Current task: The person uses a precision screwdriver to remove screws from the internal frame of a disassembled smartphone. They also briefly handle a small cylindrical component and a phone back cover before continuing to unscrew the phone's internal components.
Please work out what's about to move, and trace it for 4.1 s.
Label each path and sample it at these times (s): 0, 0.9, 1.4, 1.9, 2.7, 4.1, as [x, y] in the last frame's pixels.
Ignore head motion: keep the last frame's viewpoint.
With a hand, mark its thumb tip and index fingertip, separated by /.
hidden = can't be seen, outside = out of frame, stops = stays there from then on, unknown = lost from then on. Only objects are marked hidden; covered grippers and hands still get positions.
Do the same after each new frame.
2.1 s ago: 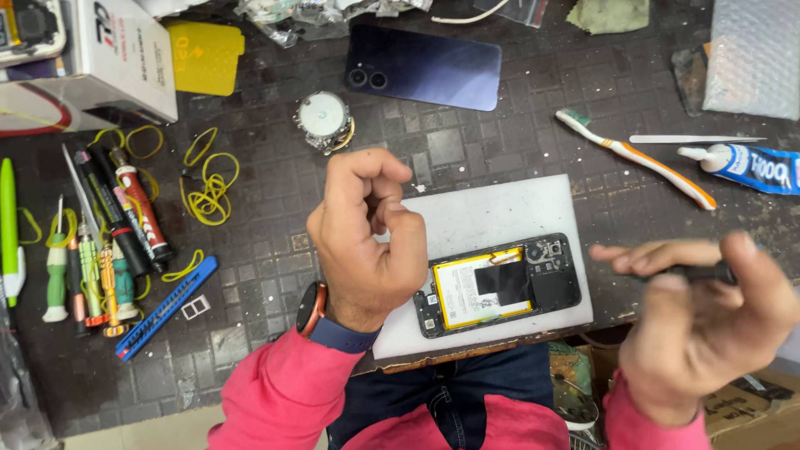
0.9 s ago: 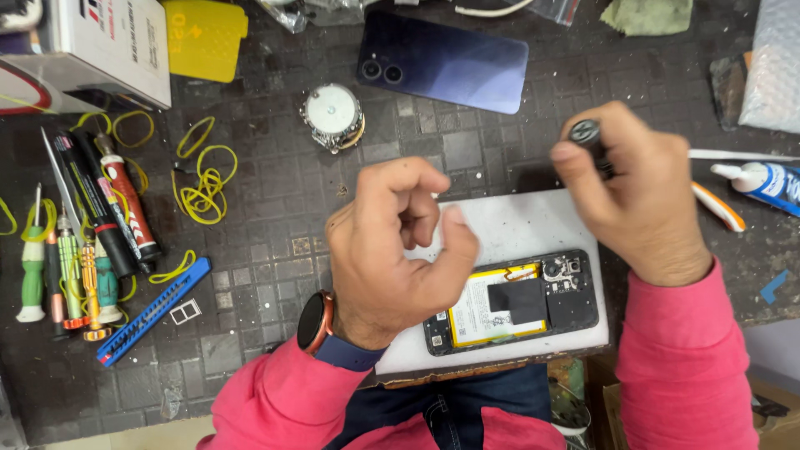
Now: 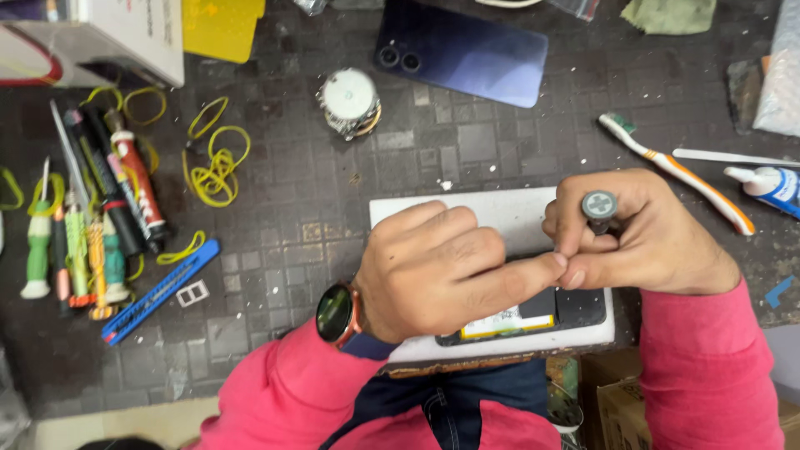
dark grey precision screwdriver: [600, 215] [648, 154] [730, 156] [697, 181] [647, 265] [660, 198]
left hand: [524, 267]/[542, 264] [540, 269]/[538, 260] [525, 246]/[531, 244] [512, 246]/[539, 239] [500, 259]/[512, 261] [474, 236]/[494, 226]
right hand: [562, 283]/[576, 262] [665, 179]/[614, 163] [729, 176]/[742, 128] [707, 197]/[708, 175] [644, 286]/[673, 274] [683, 200]/[698, 127]

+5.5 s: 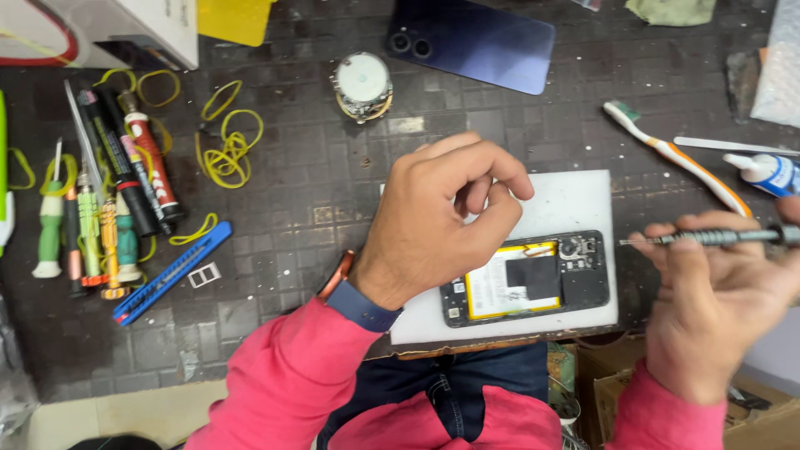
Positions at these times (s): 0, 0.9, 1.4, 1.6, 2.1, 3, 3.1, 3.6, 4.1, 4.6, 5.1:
dark grey precision screwdriver: [712, 236] [744, 231] [728, 236] [728, 238] [717, 243] [660, 269] [660, 269] [733, 244] stops
small silver cylindrical component: [362, 85] [362, 85] [362, 85] [362, 85] [362, 85] [362, 85] [362, 85] [362, 85] [362, 85] [362, 85] [398, 90]
left hand: [504, 197]/[518, 191] [536, 211]/[539, 201] [536, 219]/[530, 214] [532, 198]/[524, 196] [548, 221]/[540, 223] [586, 279]/[575, 266] [585, 279]/[574, 265] [555, 236]/[546, 234] [496, 159]/[488, 156] [457, 109]/[442, 79] [422, 117]/[379, 63]
right hand: [680, 239]/[768, 209] [722, 230]/outside [695, 230]/[790, 209] [693, 233]/[791, 216] [694, 243]/[774, 219] [662, 276]/[723, 278] [657, 277]/[720, 279] [741, 250]/[774, 245] [737, 247]/[778, 242] [743, 246]/[781, 241] [745, 244]/[780, 239]

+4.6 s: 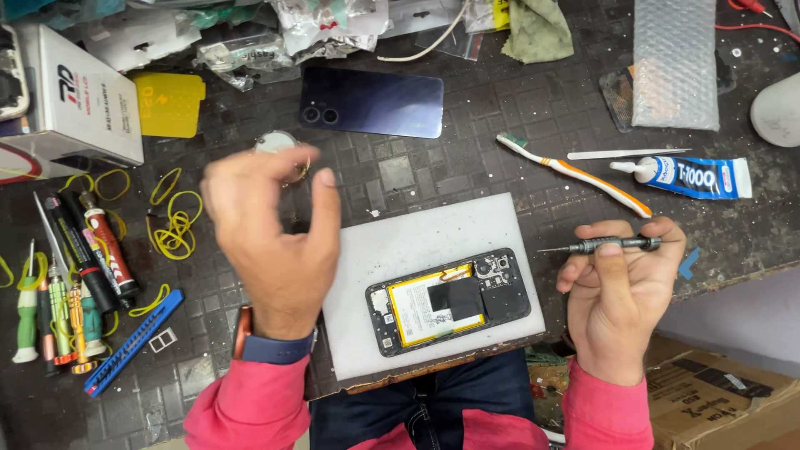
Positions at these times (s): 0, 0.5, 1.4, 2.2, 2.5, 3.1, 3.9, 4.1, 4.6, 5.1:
dark grey precision screwdriver: [606, 245] [606, 244] [606, 244] [591, 241] [599, 241] [602, 247] [549, 314] [546, 317] [545, 314] [509, 330]
small silver cylindrical component: [279, 150] [303, 164] [426, 166] [191, 150] [178, 157] [167, 146] [173, 143] stops
left hand: [329, 177]/[306, 158] [323, 183]/[277, 148] [439, 187]/[409, 151] [217, 159]/[157, 145] [205, 169]/[146, 147] [201, 164]/[129, 135] [444, 277]/[428, 248] stops
right hand: [611, 242]/[644, 231] [614, 239]/[644, 229] [610, 242]/[641, 229] [601, 238]/[630, 226] [607, 241]/[634, 230] [614, 254]/[643, 226] [536, 318]/[591, 293] [533, 316]/[585, 296] [537, 319]/[589, 295] [502, 334]/[518, 320]

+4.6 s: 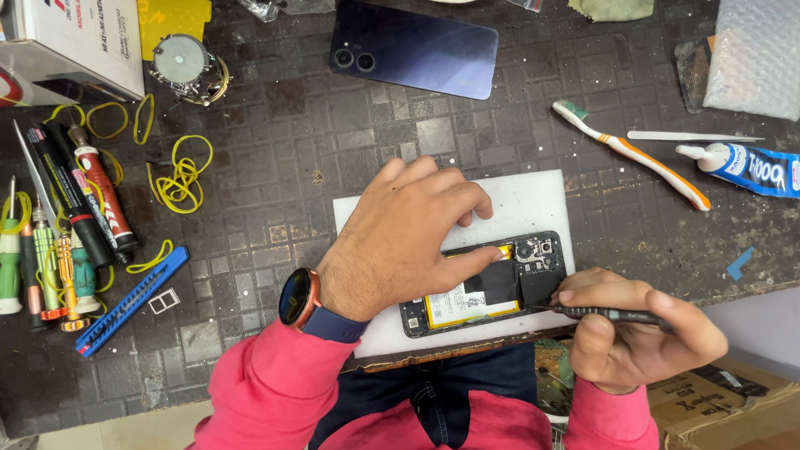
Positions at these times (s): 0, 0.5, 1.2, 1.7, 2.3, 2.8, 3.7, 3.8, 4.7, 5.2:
dark grey precision screwdriver: [602, 314] [565, 329] [585, 326] [633, 325] [640, 332] [612, 334] [607, 338] [607, 337] [648, 323] [633, 309]
right hand: [591, 318]/[662, 300] [549, 329]/[588, 322] [565, 330]/[639, 307] [597, 319]/[705, 319] [602, 316]/[706, 328] [590, 338]/[665, 321] [573, 337]/[649, 328] [581, 335]/[646, 335] [610, 317]/[716, 316] [599, 308]/[689, 300]

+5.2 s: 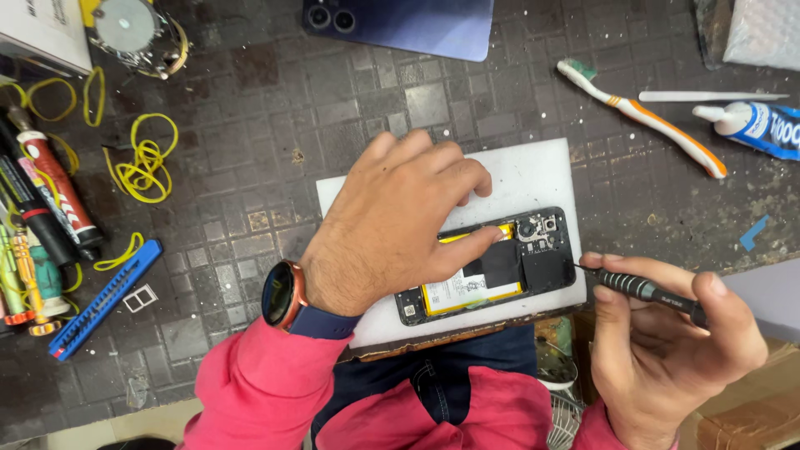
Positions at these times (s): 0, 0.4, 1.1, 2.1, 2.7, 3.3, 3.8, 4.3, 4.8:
dark grey precision screwdriver: [640, 289] [633, 286] [632, 282] [617, 257] [624, 269] [579, 275] [565, 265] [569, 260] [568, 259]
right hand: [602, 287]/[703, 280] [608, 290]/[691, 266] [603, 289]/[699, 269] [588, 259]/[665, 237] [581, 264]/[697, 251] [551, 283]/[629, 259] [558, 274]/[608, 237] [558, 270]/[615, 226] [555, 269]/[611, 233]

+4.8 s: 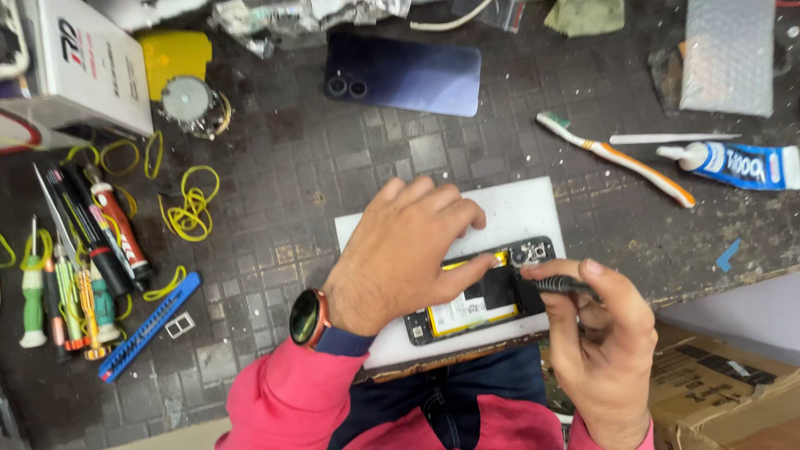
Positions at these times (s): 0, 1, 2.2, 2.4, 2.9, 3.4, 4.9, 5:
dark grey precision screwdriver: [560, 285] [550, 290] [623, 270] [622, 239] [613, 242] [584, 257] [610, 258] [624, 271]
right hand: [551, 296]/[593, 261] [543, 295]/[581, 267] [574, 267]/[682, 254] [579, 249]/[690, 222] [566, 242]/[666, 215] [555, 256]/[623, 239] [571, 261]/[668, 255] [584, 268]/[699, 266]

